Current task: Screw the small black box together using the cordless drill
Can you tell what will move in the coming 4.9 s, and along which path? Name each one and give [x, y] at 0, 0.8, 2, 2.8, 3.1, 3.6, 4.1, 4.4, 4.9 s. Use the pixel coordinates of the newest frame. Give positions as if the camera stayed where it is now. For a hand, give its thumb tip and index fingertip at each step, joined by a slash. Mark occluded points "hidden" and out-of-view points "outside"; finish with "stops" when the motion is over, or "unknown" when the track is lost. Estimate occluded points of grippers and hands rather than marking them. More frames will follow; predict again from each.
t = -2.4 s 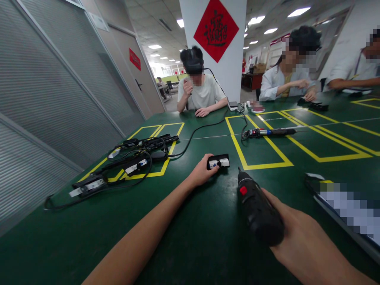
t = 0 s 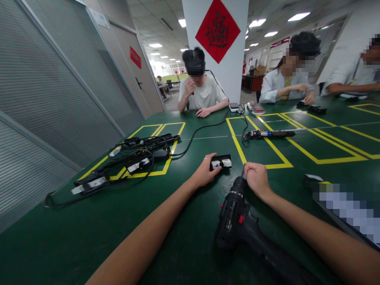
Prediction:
small black clip: [221, 164] [222, 164] [222, 164] [222, 166] [223, 167] [223, 166] [223, 166] [220, 167] [142, 186]
left hand: [220, 166]/[220, 156] [223, 169]/[223, 157] [219, 167]/[219, 160] [222, 169]/[223, 161] [224, 172]/[225, 164] [224, 172]/[225, 164] [224, 172]/[226, 163] [222, 171]/[222, 162] [145, 187]/[150, 183]
right hand: [251, 173]/[248, 177] [244, 165]/[238, 158] [237, 166]/[232, 158] [236, 168]/[231, 165] stops

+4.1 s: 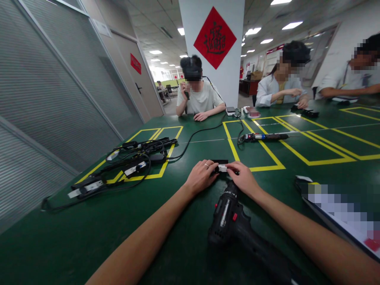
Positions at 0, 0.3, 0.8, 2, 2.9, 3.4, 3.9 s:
small black box casing: [220, 163] [219, 164] [218, 164] [218, 164] [218, 165] [181, 171] [90, 245]
white inner module: [221, 168] [221, 168] [218, 168] [218, 168] [220, 167] [226, 159] [224, 163]
small black clip: [217, 169] [213, 170] [138, 189] hidden [127, 197] stops
left hand: [218, 174]/[220, 166] [215, 173]/[216, 165] [141, 190]/[146, 185] unknown
right hand: [229, 169]/[225, 168] [228, 170]/[225, 167] [229, 170]/[225, 167] [229, 170]/[226, 166] [228, 168]/[223, 165] [236, 164]/[232, 159] [232, 166]/[229, 162]

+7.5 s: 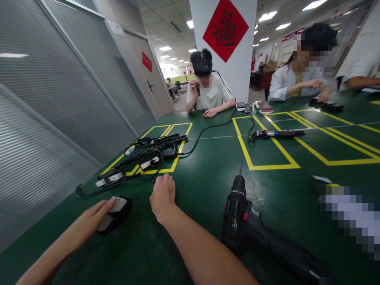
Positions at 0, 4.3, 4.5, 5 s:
white inner module: [117, 206] [111, 213] [110, 215] [106, 217]
right hand: [157, 190]/[159, 181] [114, 209]/[131, 198] [110, 212]/[125, 203] [108, 214]/[117, 209]

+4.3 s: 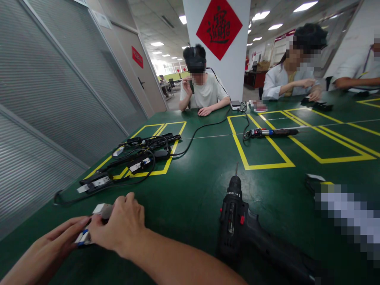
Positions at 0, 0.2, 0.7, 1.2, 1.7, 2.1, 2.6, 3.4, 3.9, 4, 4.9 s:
black cordless drill: [242, 226] [242, 226] [242, 226] [242, 226] [242, 226] [242, 226] [242, 226] [238, 223] [241, 225] [241, 225] [313, 204]
small black box casing: hidden hidden [89, 231] [57, 222] [185, 164] [219, 160] stops
white inner module: [92, 224] [91, 226] [86, 230] [55, 217] [185, 162] [221, 161] stops
right hand: [95, 220]/[117, 205] [92, 223]/[110, 212] [89, 226]/[100, 219] [59, 220]/[77, 208] [186, 160]/[190, 162] [229, 166]/[227, 164] [248, 176]/[243, 177] [245, 226]/[238, 199] [250, 253]/[252, 205] [254, 247]/[255, 211] [308, 205]/[278, 203]

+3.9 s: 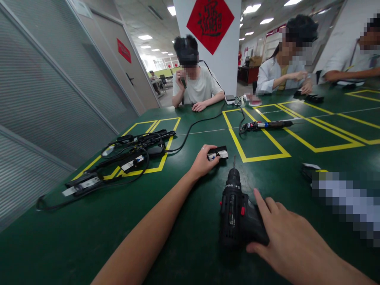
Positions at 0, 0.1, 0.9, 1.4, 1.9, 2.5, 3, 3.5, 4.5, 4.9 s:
black cordless drill: [241, 217] [241, 217] [316, 187] [285, 200] [285, 208] [241, 195] [143, 219] [135, 216] [158, 218] [166, 214]
left hand: [219, 156]/[219, 148] [219, 155]/[219, 148] [218, 156]/[218, 148] [218, 155]/[218, 148] [213, 151]/[212, 144] unknown
right hand: [251, 243]/[251, 196] [254, 237]/[255, 202] [309, 190]/[279, 190] [267, 217]/[257, 219] [265, 231]/[256, 232] [239, 224]/[236, 192] [176, 254]/[177, 187] [221, 155]/[223, 141] [217, 158]/[222, 149] [218, 156]/[222, 147]

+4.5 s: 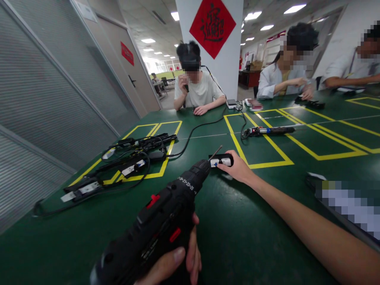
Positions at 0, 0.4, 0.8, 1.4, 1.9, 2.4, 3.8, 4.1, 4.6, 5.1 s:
black cordless drill: [163, 234] [170, 229] [171, 225] [173, 216] [174, 208] [173, 210] [175, 208] stops
left hand: [184, 252]/[194, 219] [192, 249]/[197, 221] [192, 249]/[202, 214] [192, 238]/[202, 217] [186, 225]/[197, 212] [189, 227]/[198, 209] [189, 223]/[200, 209] stops

